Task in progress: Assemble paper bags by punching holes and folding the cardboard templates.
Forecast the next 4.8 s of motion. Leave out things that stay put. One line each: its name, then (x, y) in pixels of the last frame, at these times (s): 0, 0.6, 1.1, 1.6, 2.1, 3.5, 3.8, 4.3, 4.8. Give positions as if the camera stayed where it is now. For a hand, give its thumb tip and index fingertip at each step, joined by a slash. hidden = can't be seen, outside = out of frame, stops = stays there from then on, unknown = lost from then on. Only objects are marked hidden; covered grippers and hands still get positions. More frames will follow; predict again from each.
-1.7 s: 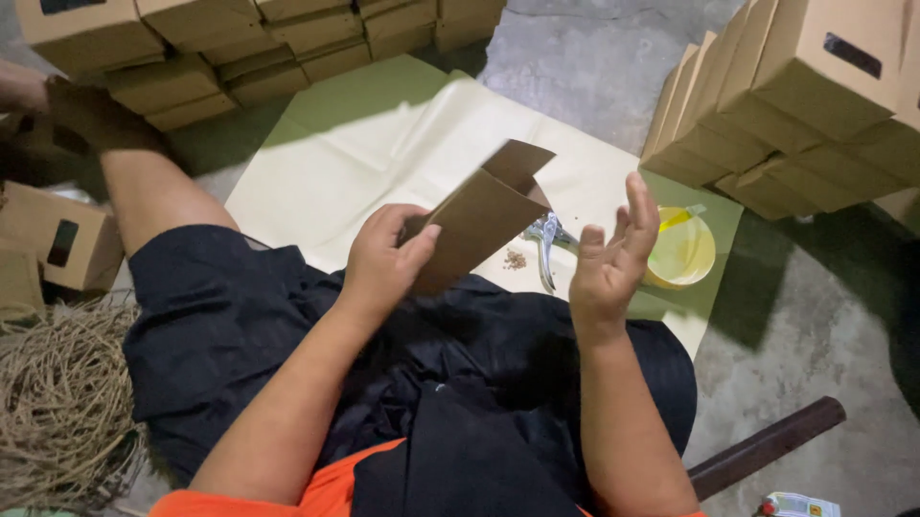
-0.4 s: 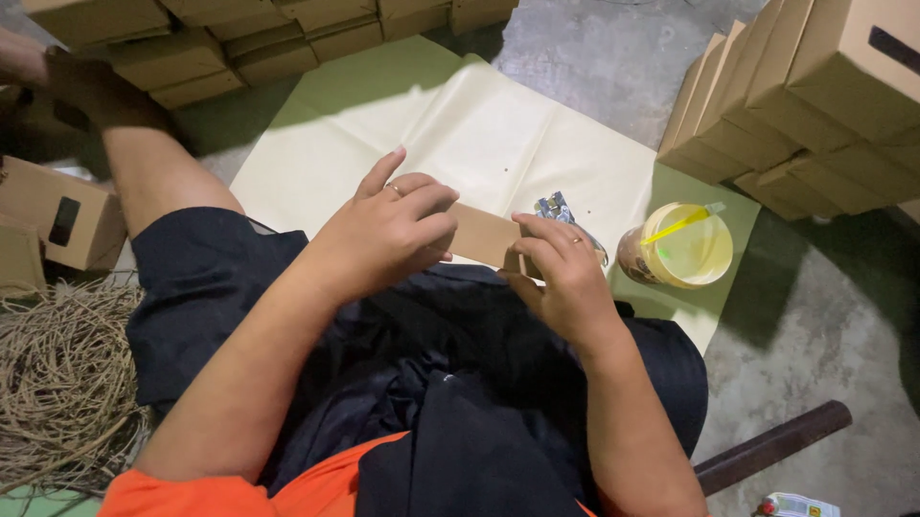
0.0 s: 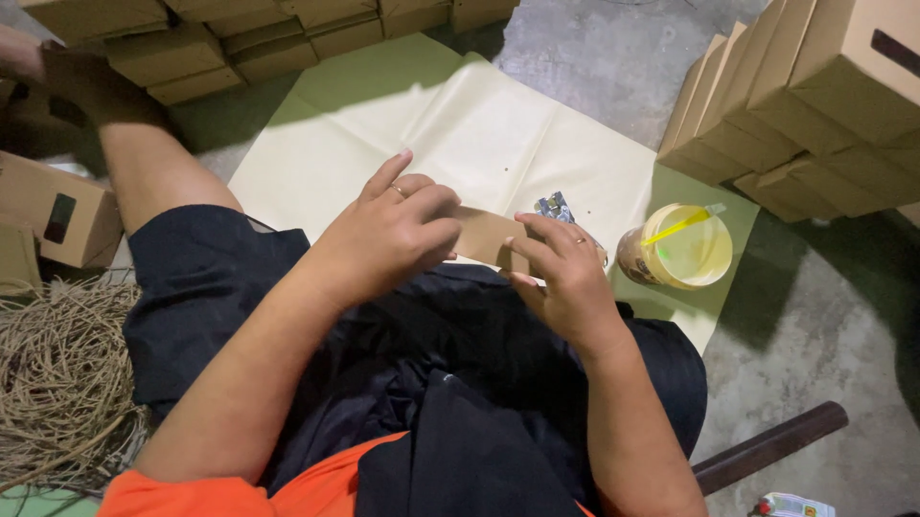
brown cardboard paper bag: (486, 240) (490, 239) (495, 243) (487, 250) (486, 255) (481, 290) (483, 287) (493, 283) (497, 268)
left hand: (460, 245)/(445, 232) (455, 246)/(461, 243) (473, 243)/(470, 244) (460, 234)/(460, 213) (459, 230)/(469, 173) (492, 244)/(498, 220) (492, 256)/(501, 244) (487, 269)/(502, 254) (480, 270)/(495, 256)
right hand: (504, 268)/(508, 243) (502, 266)/(495, 246) (493, 267)/(506, 223) (503, 262)/(512, 238) (516, 256)/(522, 237) (516, 250)/(518, 246) (509, 260)/(512, 248) (512, 256)/(511, 252) (518, 261)/(514, 249)

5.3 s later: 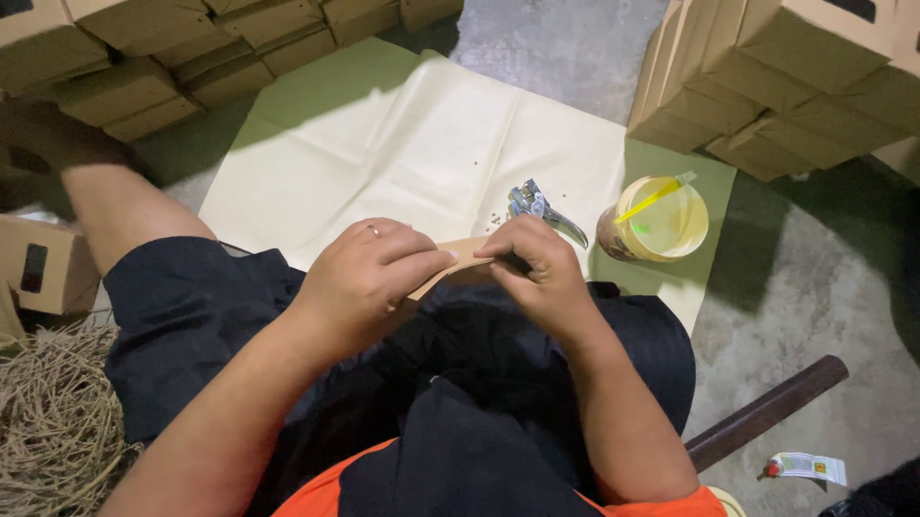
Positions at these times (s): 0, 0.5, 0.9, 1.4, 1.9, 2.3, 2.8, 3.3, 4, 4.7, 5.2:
brown cardboard paper bag: (463, 266) (482, 228) (479, 231) (474, 259) (468, 289) (478, 329) (470, 359) (462, 362) (449, 329) (466, 283) (423, 234)
left hand: (423, 278)/(446, 258) (381, 210)/(339, 166) (424, 228)/(421, 215) (434, 246)/(439, 226) (437, 261)/(438, 267) (444, 275)/(450, 285) (436, 288)/(462, 275) (430, 294)/(449, 275) (427, 278)/(437, 265) (470, 261)/(472, 259) (437, 270)/(447, 256)
right hand: (488, 263)/(478, 252) (524, 218)/(526, 215) (518, 230)/(524, 213) (514, 226)/(517, 204) (506, 241)/(495, 228) (510, 263)/(504, 250) (502, 279)/(480, 264) (492, 301)/(473, 271) (494, 259)/(479, 237) (475, 249)/(470, 244) (495, 237)/(488, 240)

